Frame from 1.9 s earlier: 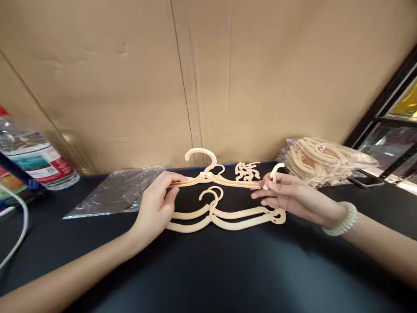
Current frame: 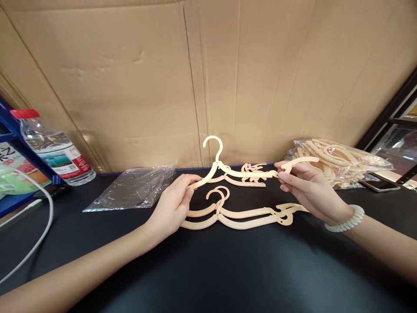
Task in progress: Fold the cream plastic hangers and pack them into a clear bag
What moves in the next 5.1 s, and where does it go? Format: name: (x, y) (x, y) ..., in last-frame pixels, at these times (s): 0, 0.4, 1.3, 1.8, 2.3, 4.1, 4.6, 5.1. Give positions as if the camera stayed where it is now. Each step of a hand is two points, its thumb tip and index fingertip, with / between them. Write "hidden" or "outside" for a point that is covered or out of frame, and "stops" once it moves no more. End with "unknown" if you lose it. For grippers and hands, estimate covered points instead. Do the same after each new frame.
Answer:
cream plastic hanger: (217, 164) (213, 162) (222, 224) (221, 225) (227, 211) stops
cream plastic hanger: (218, 216) (218, 216) (218, 216) (221, 217) (227, 205) stops
cream plastic hanger: (219, 207) (219, 207) (219, 207) (220, 207) (226, 199) stops
cream hanger extension piece: (291, 165) (286, 170) (294, 213) (298, 208) (294, 198) (289, 201) stops
left hand: (193, 187)/(202, 182) (188, 182)/(189, 184) unknown
right hand: (279, 173)/(280, 172) (291, 167)/(288, 168) (295, 210)/(295, 212) (258, 259)/(241, 209) (260, 236)/(247, 196) (283, 177)/(275, 175) (267, 169)/(262, 163) (258, 170)/(260, 171)

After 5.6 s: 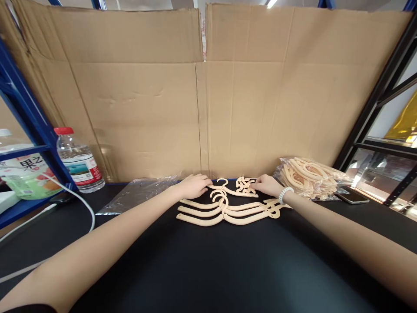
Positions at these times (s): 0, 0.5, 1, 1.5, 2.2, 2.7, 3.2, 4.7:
cream plastic hanger: (222, 189) (220, 177) (213, 202) (207, 202) (211, 208) (212, 210) (213, 211) (221, 212)
cream hanger extension piece: (251, 182) (254, 180) (257, 180) (267, 190) (263, 194) (262, 196) (261, 195) (284, 201)
left hand: (206, 188)/(211, 187) (203, 177)/(202, 180) (191, 213)/(195, 210) (193, 215)/(198, 213) (195, 216)/(201, 213) (195, 216)/(201, 213) (195, 217)/(201, 213) (195, 223)/(202, 222)
right hand: (249, 184)/(254, 187) (256, 172)/(259, 177) (262, 184)/(266, 192) (261, 200)/(260, 199) (260, 203)/(260, 207) (259, 204)/(256, 209) (257, 205)/(259, 210) (282, 203)/(286, 205)

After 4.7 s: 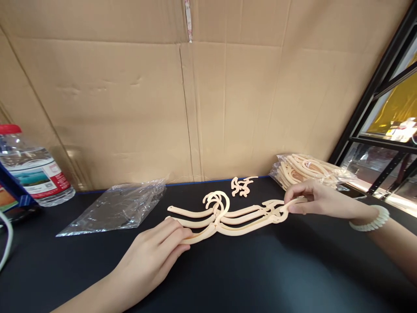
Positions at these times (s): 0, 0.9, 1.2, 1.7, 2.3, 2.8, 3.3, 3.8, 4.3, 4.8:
cream plastic hanger: (218, 219) (216, 222) (210, 215) (209, 209) (208, 211) (208, 211) (214, 207) (214, 211) (211, 213) (217, 211)
cream plastic hanger: (216, 225) (215, 231) (209, 223) (208, 215) (206, 216) (206, 216) (215, 214) (215, 217) (211, 223) (217, 219)
cream plastic hanger: (218, 214) (216, 215) (211, 209) (210, 204) (208, 206) (208, 206) (212, 202) (212, 204) (210, 206) (216, 203)
cream plastic hanger: (217, 210) (216, 210) (211, 204) (209, 199) (207, 199) (207, 199) (210, 196) (210, 199) (209, 200) (215, 198)
cream hanger extension piece: (287, 207) hidden hidden hidden hidden hidden hidden hidden (278, 215) (282, 212)
left hand: (184, 241)/(193, 239) (199, 262)/(204, 225) (195, 253)/(200, 219) (190, 239)/(196, 209) (182, 259)/(200, 249) (180, 273)/(197, 262) (179, 239)/(188, 221) (187, 238)/(190, 210) (193, 233)/(188, 204) (201, 232)/(196, 205)
right hand: (286, 210)/(289, 211) (255, 241)/(248, 205) (245, 228)/(241, 200) (242, 222)/(236, 197) (247, 216)/(236, 200) (250, 208)/(241, 205) (250, 212)/(244, 216) (247, 211)/(238, 207) (220, 242)/(220, 202) (230, 242)/(227, 204)

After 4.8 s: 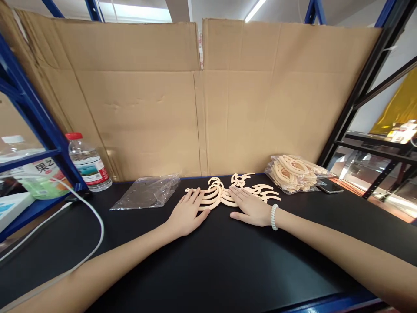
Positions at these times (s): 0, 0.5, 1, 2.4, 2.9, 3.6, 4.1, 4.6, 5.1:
cream plastic hanger: (220, 200) (222, 199) (222, 199) (222, 199) (224, 196) (236, 198) stops
cream hanger extension piece: (267, 197) (266, 196) (266, 196) (266, 196) (276, 204) hidden hidden hidden hidden
cream hanger extension piece: hidden hidden (239, 177) (178, 205) (178, 202) (179, 201) (179, 201) stops
left hand: (209, 210)/(205, 193) (205, 220)/(215, 212) (215, 241)/(223, 240) (191, 206)/(191, 214) (194, 208)/(192, 212) (189, 210)/(189, 212) stops
right hand: (229, 216)/(228, 192) (246, 172)/(246, 170) (237, 178)/(237, 174) (236, 207)/(233, 204) (239, 205)/(243, 208) (244, 203)/(241, 202) stops

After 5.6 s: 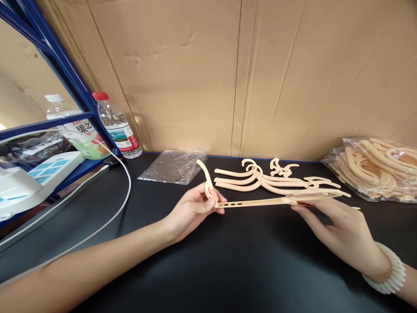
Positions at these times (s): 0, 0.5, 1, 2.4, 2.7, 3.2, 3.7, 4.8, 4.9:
cream plastic hanger: (289, 200) (289, 209) (286, 202) (267, 197) stops
cream hanger extension piece: (208, 182) (205, 181) (201, 183) (205, 196) (195, 203) (188, 210) stops
left hand: (222, 199)/(216, 202) (222, 199)/(213, 201) (220, 198)/(213, 200) (223, 232)/(240, 224) (225, 235)/(239, 226) (227, 239)/(237, 229) (227, 239)/(237, 229) (222, 238)/(240, 235) (223, 239)/(241, 238)
right hand: (298, 207)/(291, 203) (299, 214)/(289, 211) (297, 214)/(289, 205) (288, 210)/(284, 213) (289, 212)/(285, 214) (286, 214)/(284, 213) (286, 214)/(284, 214) (308, 169)/(298, 170) (300, 168)/(289, 168)

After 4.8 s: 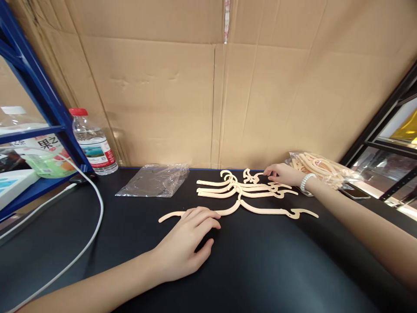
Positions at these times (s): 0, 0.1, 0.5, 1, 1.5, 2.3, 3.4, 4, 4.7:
cream plastic hanger: (236, 190) (236, 190) (236, 190) (236, 190) (236, 190) (233, 188) (241, 160) (260, 187) (260, 195)
cream hanger extension piece: (256, 177) (256, 177) (254, 175) (248, 172) (215, 224) (215, 205) (214, 212) (188, 195) (191, 196)
left hand: (206, 239)/(221, 233) (207, 239)/(222, 235) (209, 240)/(222, 239) (213, 239)/(227, 234) (222, 223)/(222, 225) (222, 220)/(214, 223) (223, 229)/(216, 229) (206, 204)/(203, 206) (204, 203)/(202, 208)
right hand: (270, 177)/(264, 178) (265, 176)/(258, 177) (258, 174)/(254, 178) (255, 168)/(253, 171) (220, 216)/(224, 218) (255, 194)/(253, 196) (259, 170)/(251, 168) (267, 195)/(268, 201) (267, 201)/(264, 204)

